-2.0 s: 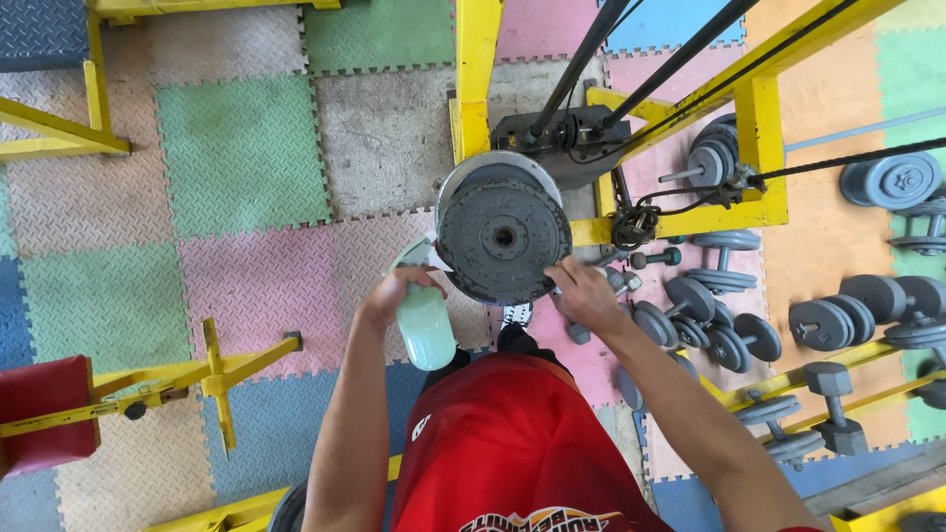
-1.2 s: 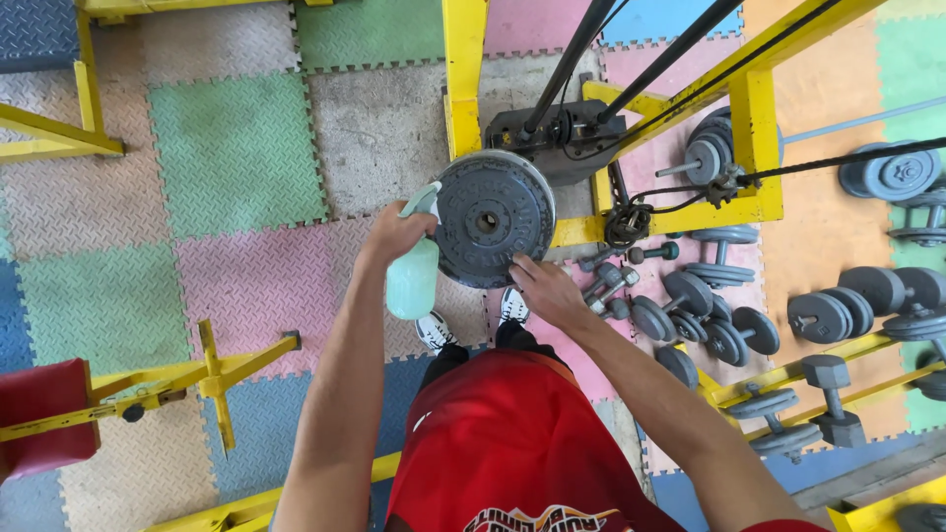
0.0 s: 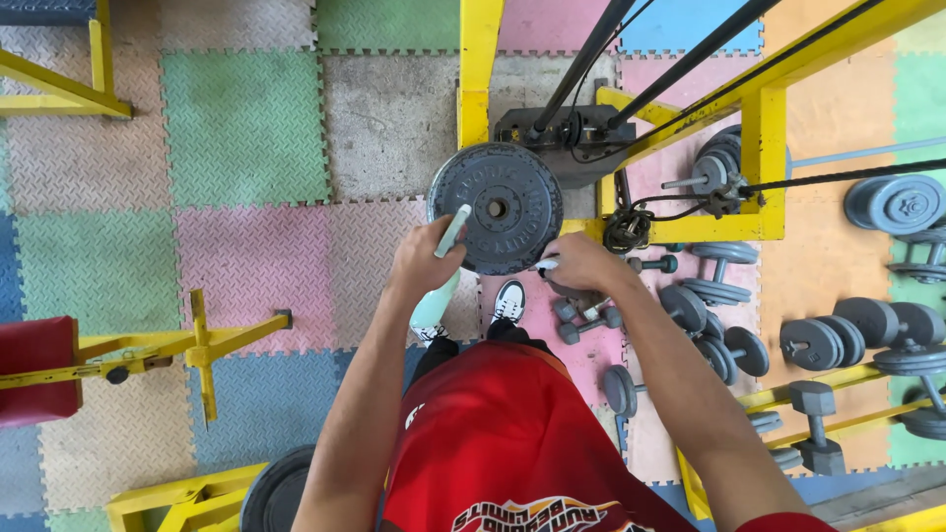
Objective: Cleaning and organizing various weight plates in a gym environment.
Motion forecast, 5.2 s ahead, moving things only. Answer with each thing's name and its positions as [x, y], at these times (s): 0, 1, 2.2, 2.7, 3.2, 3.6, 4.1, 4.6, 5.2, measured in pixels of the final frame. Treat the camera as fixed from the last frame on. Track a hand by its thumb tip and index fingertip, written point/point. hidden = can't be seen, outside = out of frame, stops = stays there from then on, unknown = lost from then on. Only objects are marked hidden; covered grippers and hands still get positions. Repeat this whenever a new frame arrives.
pale green spray bottle: [436, 288] [449, 303] [434, 309] stops
dirty white cloth: [548, 266] [535, 173] [489, 164] [542, 197] [498, 236] [497, 171] [541, 210] [482, 233] [483, 179]
left hand: [458, 245]/[461, 229] [469, 260]/[472, 235] [451, 276]/[423, 217] [458, 272]/[436, 213] [453, 266]/[427, 207] [451, 267]/[428, 212] [447, 264]/[423, 211] [444, 253]/[420, 204] [442, 256]/[418, 206]
right hand: [552, 272]/[540, 261] [543, 191]/[540, 163] [469, 174]/[479, 140] [532, 229]/[525, 197] [504, 276]/[479, 237] [475, 202]/[470, 164] [539, 238]/[526, 209] [482, 274]/[455, 237] [457, 210]/[455, 172]

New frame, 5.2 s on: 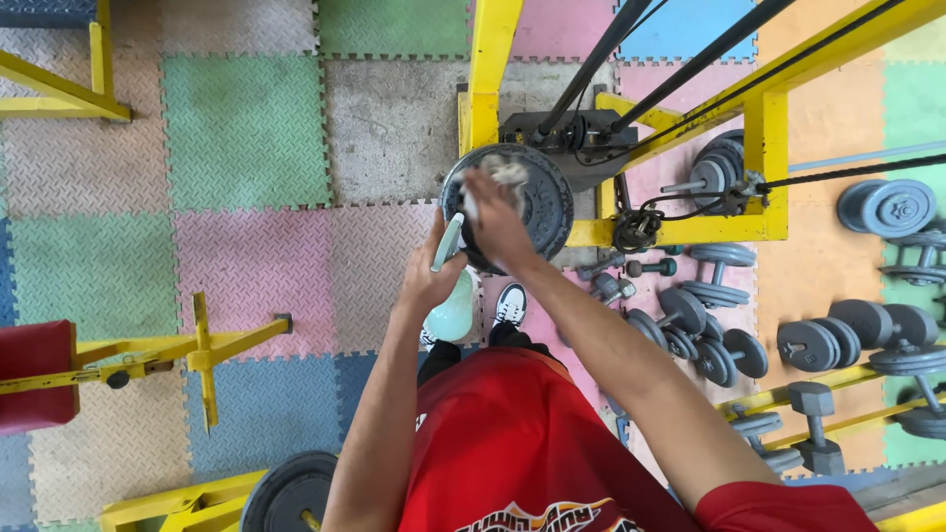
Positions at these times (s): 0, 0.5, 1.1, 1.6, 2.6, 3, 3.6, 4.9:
pale green spray bottle: [449, 303] [439, 302] [459, 299] [518, 303] [730, 260] [739, 246] [754, 229] [745, 228]
dirty white cloth: [498, 180] [551, 243] [536, 305] [586, 295] [814, 206] [752, 210] [763, 219] [774, 222]
left hand: [458, 257]/[435, 207] [449, 257]/[432, 206] [477, 267]/[490, 234] [561, 276]/[570, 240] [797, 284]/[794, 215] [793, 257]/[793, 198] [794, 234]/[793, 188] [539, 249]/[534, 238]
right hand: [472, 211]/[471, 174] [535, 283]/[524, 253] [538, 293]/[536, 271] [599, 284]/[596, 265] [831, 252]/[841, 220] [756, 252]/[765, 220] [740, 262]/[763, 228] [595, 286]/[605, 288]

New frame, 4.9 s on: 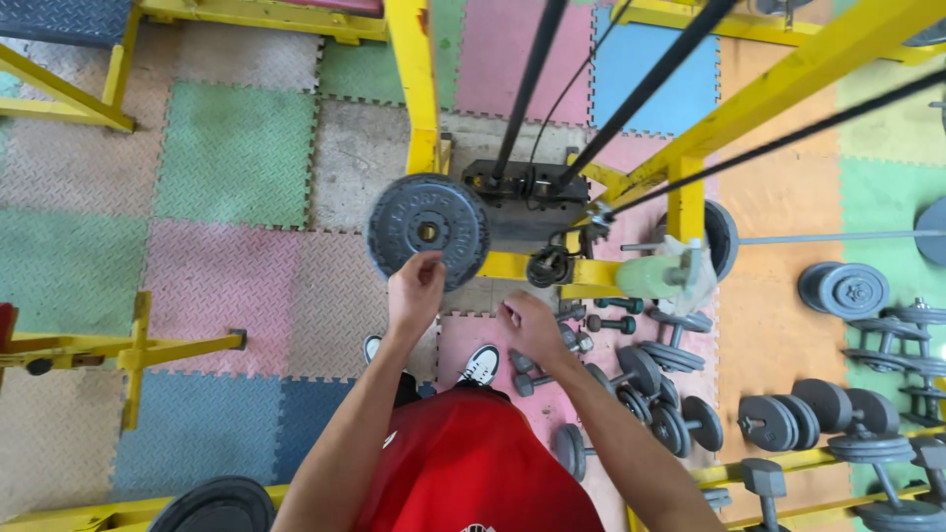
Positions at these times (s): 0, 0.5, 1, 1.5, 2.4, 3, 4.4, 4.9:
dark grey weight plate: [427, 232] [429, 227] [431, 228] [426, 227] [207, 137] [155, 39] outside outside
left hand: [441, 266]/[439, 256] [373, 224]/[358, 209] [383, 222]/[368, 207] [371, 224]/[359, 210] [140, 111]/[153, 141] [86, 24]/[101, 59] outside outside
right hand: [499, 311]/[509, 314] [471, 230]/[499, 214] [478, 219]/[489, 218] [475, 215]/[487, 211] [246, 102]/[264, 103] outside outside outside

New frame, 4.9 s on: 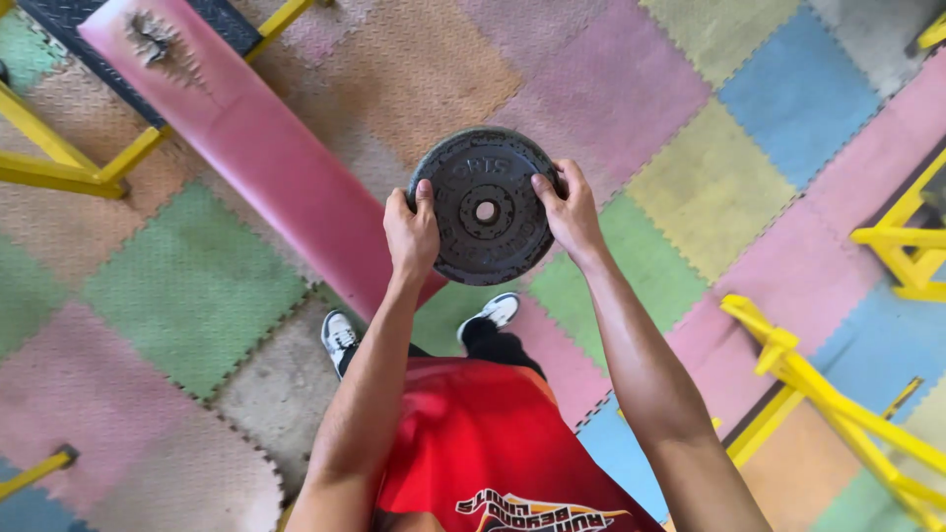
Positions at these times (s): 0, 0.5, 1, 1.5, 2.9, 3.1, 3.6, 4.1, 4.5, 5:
dark grey weight plate: [486, 208] [590, 140] outside outside outside outside outside outside outside outside
left hand: [424, 180]/[418, 206] [535, 110]/[517, 140] outside/[565, 4] outside outside outside outside outside outside outside
right hand: [534, 176]/[542, 169] [641, 104]/[645, 96] outside outside outside outside outside outside outside outside

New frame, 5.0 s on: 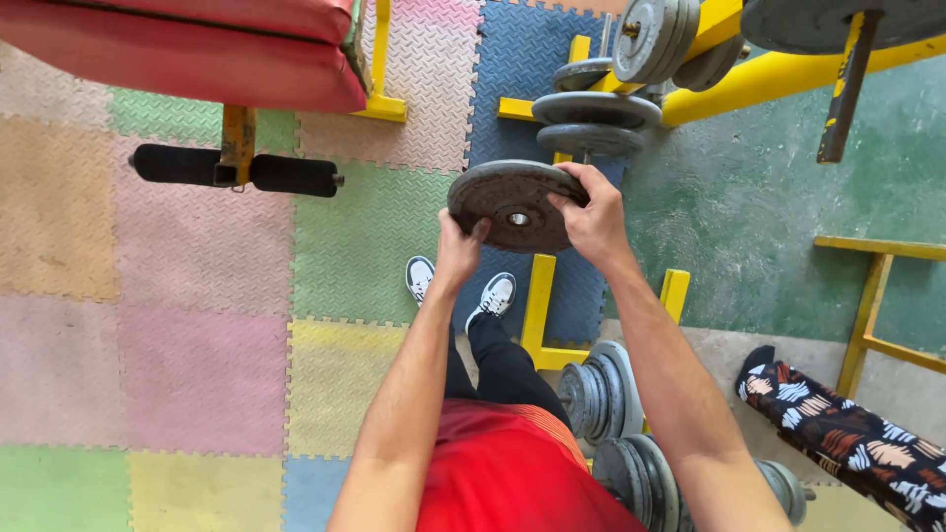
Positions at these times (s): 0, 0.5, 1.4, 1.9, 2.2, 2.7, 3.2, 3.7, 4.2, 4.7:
dark grey weight plate: [519, 208] [552, 196] [738, 175] [794, 163] [789, 146] [802, 73] [815, 37] [837, 23] [855, 23] [855, 23]
left hand: [484, 218]/[460, 207] [517, 190]/[492, 186] [726, 160]/[686, 148] [790, 160]/[746, 144] [787, 141]/[743, 124] [799, 69]/[746, 10] [814, 25]/outside [815, 24]/outside [572, 80]/[529, 39] [212, 302]/[160, 286]
right hand: [552, 195]/[559, 168] [595, 192]/[607, 165] [853, 179]/[900, 142] [921, 174]/outside [911, 152]/outside [913, 75]/outside [936, 26]/outside outside [669, 45]/[662, 20] [256, 233]/[219, 229]

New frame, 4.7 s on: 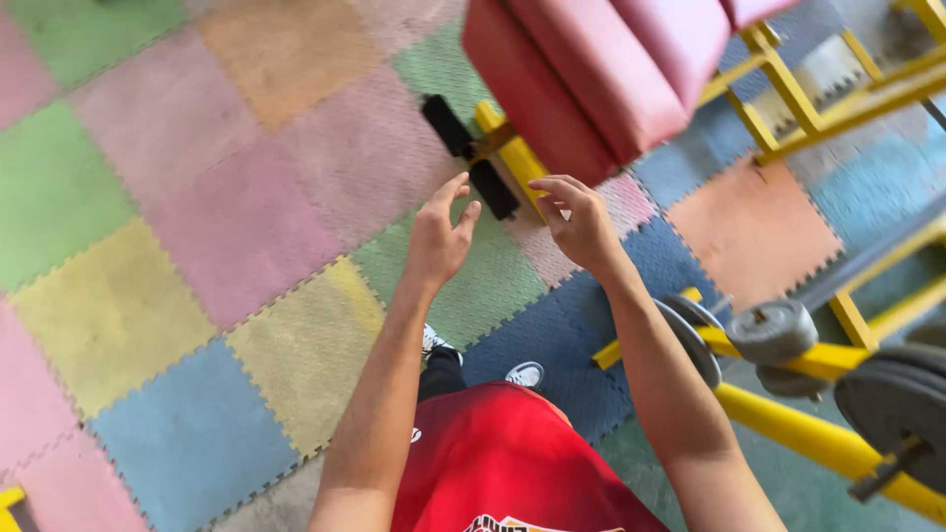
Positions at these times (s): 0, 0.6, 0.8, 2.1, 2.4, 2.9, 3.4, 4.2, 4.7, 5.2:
left hand: [475, 207]/[462, 174] [161, 198]/[139, 177] [111, 193]/[89, 176] outside outside outside outside outside outside outside
right hand: [542, 202]/[532, 183] [216, 162]/[194, 151] [162, 151]/[139, 143] outside outside outside outside outside outside outside

